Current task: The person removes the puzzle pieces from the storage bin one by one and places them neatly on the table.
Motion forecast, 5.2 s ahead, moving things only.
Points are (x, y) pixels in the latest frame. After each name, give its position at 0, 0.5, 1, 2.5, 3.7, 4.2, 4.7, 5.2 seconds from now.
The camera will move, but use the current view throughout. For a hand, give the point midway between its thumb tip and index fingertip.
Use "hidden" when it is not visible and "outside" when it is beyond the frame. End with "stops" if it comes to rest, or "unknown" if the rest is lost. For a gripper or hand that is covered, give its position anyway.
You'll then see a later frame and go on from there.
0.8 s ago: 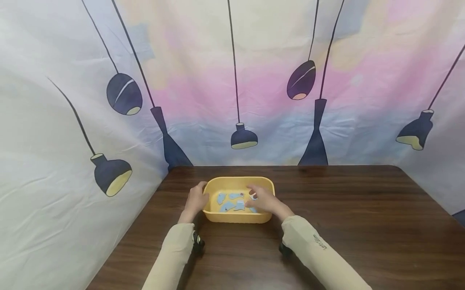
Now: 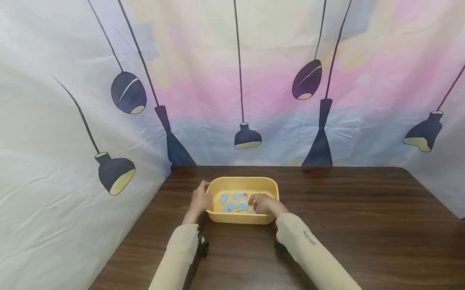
narrow light blue puzzle piece: (253, 211) (252, 211) (249, 202) (286, 203) hidden (287, 208) stops
right hand: (249, 209) (248, 213) (243, 206) (279, 203) (258, 185) (238, 198) (235, 206) (235, 209)

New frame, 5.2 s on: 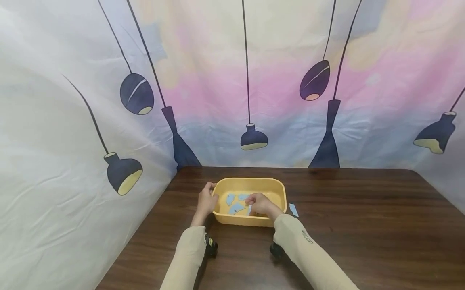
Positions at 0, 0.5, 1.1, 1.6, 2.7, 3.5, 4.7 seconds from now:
light blue puzzle piece with pale pink edge: (250, 209) (252, 199) (269, 189) (298, 196) (306, 210) stops
right hand: (241, 210) (243, 196) (264, 185) (293, 193) (303, 208) (273, 192) (228, 208)

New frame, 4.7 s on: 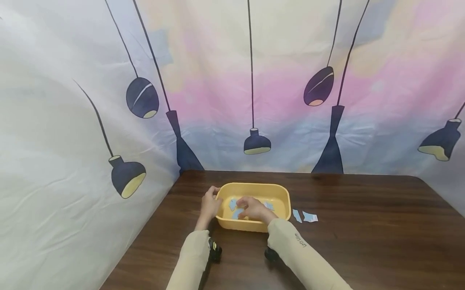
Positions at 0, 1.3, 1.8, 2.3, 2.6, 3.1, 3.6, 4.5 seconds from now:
large light blue puzzle piece with dark dot: (238, 213) (240, 210) (251, 198) (279, 191) (305, 193) (323, 207) (325, 213) (327, 216)
right hand: (231, 212) (235, 210) (246, 196) (274, 187) (301, 190) (319, 206) (321, 212) (285, 190)

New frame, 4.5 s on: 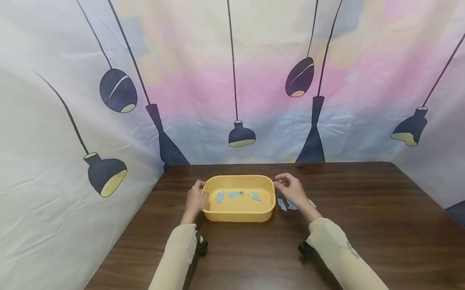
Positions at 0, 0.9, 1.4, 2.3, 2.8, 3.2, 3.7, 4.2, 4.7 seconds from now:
small light blue puzzle piece: (254, 197) hidden hidden (264, 187) (308, 195) (319, 203) (321, 207) stops
right hand: (270, 181) (246, 197) (243, 199) (255, 184) (300, 192) (313, 199) (316, 200) (296, 185) (258, 180)

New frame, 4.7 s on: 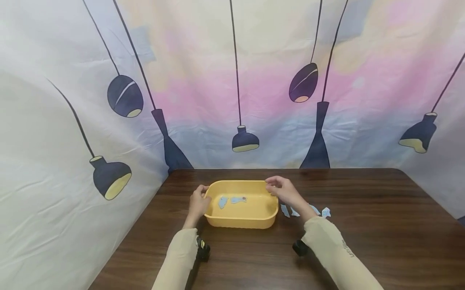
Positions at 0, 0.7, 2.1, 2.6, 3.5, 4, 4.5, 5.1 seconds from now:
long light blue puzzle piece with red tip: (238, 200) (238, 200) (240, 200) (239, 190) (278, 182) (321, 191) (335, 203) (336, 207)
right hand: (260, 185) (232, 197) (237, 204) (236, 193) (276, 185) (319, 194) (333, 206) (335, 207)

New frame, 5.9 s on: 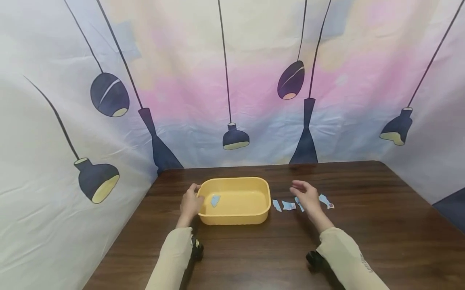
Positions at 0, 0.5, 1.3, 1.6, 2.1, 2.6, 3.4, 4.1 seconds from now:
broad light blue puzzle piece: (215, 201) (215, 201) (215, 201) (215, 201) (216, 200) (213, 195) (253, 182) (326, 190)
right hand: (287, 186) (230, 187) (202, 196) (205, 200) (208, 205) (206, 202) (247, 188) (320, 197)

